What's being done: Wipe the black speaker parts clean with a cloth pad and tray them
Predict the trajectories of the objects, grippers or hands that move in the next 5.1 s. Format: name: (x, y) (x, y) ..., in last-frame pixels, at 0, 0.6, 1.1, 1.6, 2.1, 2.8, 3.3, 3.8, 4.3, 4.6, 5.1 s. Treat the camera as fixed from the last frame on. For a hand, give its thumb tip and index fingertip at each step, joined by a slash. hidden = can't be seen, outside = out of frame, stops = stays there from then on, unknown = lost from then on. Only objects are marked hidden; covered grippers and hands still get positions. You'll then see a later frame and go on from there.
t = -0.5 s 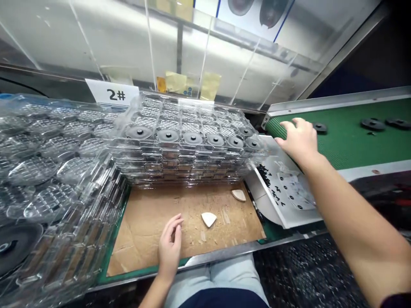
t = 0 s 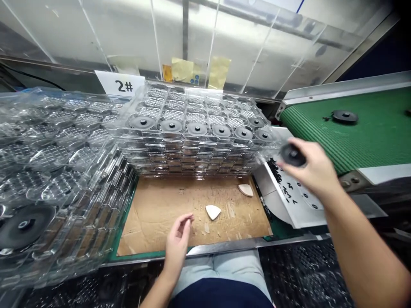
black oval speaker part: (293, 155) (216, 241) (188, 219) (187, 218) (200, 235) (214, 227) (207, 218) (196, 214) (187, 218) (193, 222) (194, 230)
white triangular cloth pad: (213, 212) (213, 212) (210, 213) (209, 213) (194, 220) (219, 239) (232, 211) (223, 221) (225, 203) (206, 223) (207, 228)
left hand: (193, 222)/(194, 217) (211, 240)/(213, 222) (178, 218)/(182, 208) (181, 219)/(183, 207) (202, 234)/(203, 218) (217, 235)/(210, 210) (206, 222)/(199, 204) (194, 214)/(186, 201) (186, 223)/(180, 206) (194, 228)/(182, 208) (200, 244)/(181, 215)
right hand: (275, 164)/(285, 144) (204, 267)/(206, 226) (213, 208)/(210, 205) (207, 210)/(203, 208) (207, 227)/(195, 221) (237, 238)/(224, 229) (233, 211)/(226, 208) (222, 223)/(219, 214) (225, 202)/(224, 198) (214, 222)/(207, 218) (213, 231)/(204, 228)

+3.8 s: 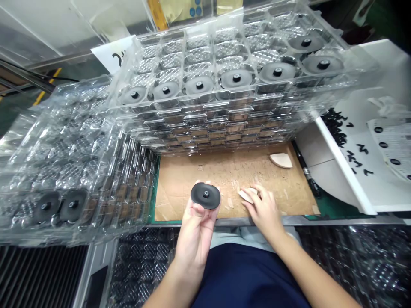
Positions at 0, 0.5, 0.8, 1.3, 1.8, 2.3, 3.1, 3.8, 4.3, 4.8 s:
black oval speaker part: (205, 196) (194, 202) (201, 206) (200, 218) (201, 211) (199, 203) (212, 219) (207, 214) (203, 210) (205, 205)
white triangular cloth pad: (247, 196) (248, 177) (218, 207) (216, 215) (222, 204) (232, 211) (222, 236) (213, 210) (234, 201) (237, 200)
left hand: (200, 199)/(197, 180) (191, 209)/(188, 188) (200, 215)/(190, 191) (203, 237)/(186, 200) (205, 226)/(190, 196) (195, 212)/(189, 186) (216, 223)/(214, 198) unknown
right hand: (245, 199)/(242, 189) (248, 176)/(247, 172) (224, 209)/(216, 204) (220, 223)/(209, 219) (220, 215)/(210, 214) (232, 201)/(227, 203) (225, 229)/(212, 232) (218, 219)/(204, 224) (231, 194)/(227, 186) (235, 198)/(231, 193)

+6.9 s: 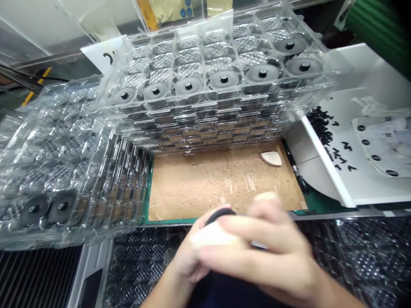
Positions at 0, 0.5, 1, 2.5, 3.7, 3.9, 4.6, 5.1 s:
black oval speaker part: (220, 216) (220, 229) hidden (200, 240) (217, 220) (219, 218) (183, 205) (185, 219)
white triangular cloth pad: (211, 238) (215, 206) (187, 207) (179, 240) (200, 201) (202, 197) (155, 219) (195, 222)
left hand: (221, 229)/(228, 205) (217, 240)/(226, 210) unknown
right hand: (240, 230)/(218, 229) (221, 211)/(203, 218) (213, 204)/(195, 208) (209, 224)/(191, 226) (235, 213)/(212, 219) (229, 201)/(207, 208) (181, 229)/(167, 222) (208, 221)/(195, 217)

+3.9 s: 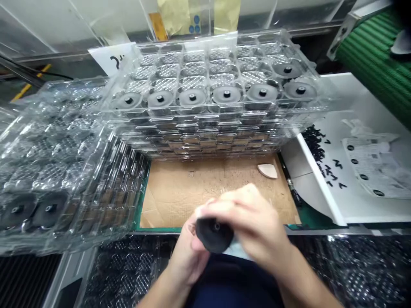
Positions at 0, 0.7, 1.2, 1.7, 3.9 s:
black oval speaker part: (215, 232) (188, 215) (191, 230) (206, 256) (191, 183)
white triangular cloth pad: (201, 211) (168, 229) (207, 233) (175, 238) (220, 198)
left hand: (201, 237)/(214, 204) (166, 234)/(182, 206) (166, 253)/(184, 208) (187, 243)/(215, 225) (182, 177)/(187, 170)
right hand: (227, 216)/(204, 221) (177, 242)/(163, 234) (204, 235)/(191, 230) (194, 236)/(175, 243) (305, 152)/(309, 143)

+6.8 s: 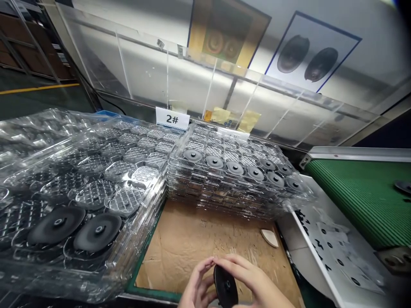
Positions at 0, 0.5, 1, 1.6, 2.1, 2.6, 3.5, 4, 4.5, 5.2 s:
black oval speaker part: (225, 286) (234, 287) (248, 284) (231, 254) (232, 245) (245, 252) (253, 267) (251, 263) (237, 259) (236, 256)
white triangular cloth pad: (232, 257) (232, 257) (232, 257) (233, 257) (238, 255) (245, 256) (245, 256) (245, 256) (241, 255) (266, 247)
right hand: outside/(209, 262) outside/(218, 262) outside/(234, 257) (238, 266)/(231, 251) (240, 259)/(236, 247) (267, 263)/(266, 255) (276, 273)/(276, 272) (282, 259)/(277, 256) (236, 270)/(235, 252) (257, 256)/(249, 245)

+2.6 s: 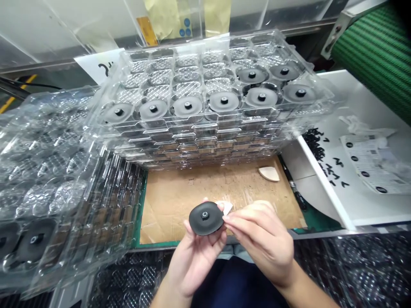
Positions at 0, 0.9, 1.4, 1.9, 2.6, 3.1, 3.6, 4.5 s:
black oval speaker part: (206, 218) (217, 230) (216, 225) (207, 219) (198, 222) (206, 236) (222, 232) (200, 222)
white triangular cloth pad: (225, 207) (225, 207) (225, 207) (222, 208) (215, 220) (210, 272) (243, 233) (239, 214)
left hand: (188, 217)/(204, 199) (201, 227)/(220, 219) (198, 222)/(218, 213) (193, 223)/(200, 202) (191, 233)/(199, 208) (211, 245)/(206, 210) (216, 255)/(214, 209) (191, 229)/(189, 201)
right hand: (233, 224)/(226, 221) (246, 231)/(243, 233) (274, 197)/(269, 194) (224, 217)/(221, 202) (221, 219)/(213, 208) (208, 251)/(192, 252) (250, 239)/(234, 229) (238, 210)/(231, 203)

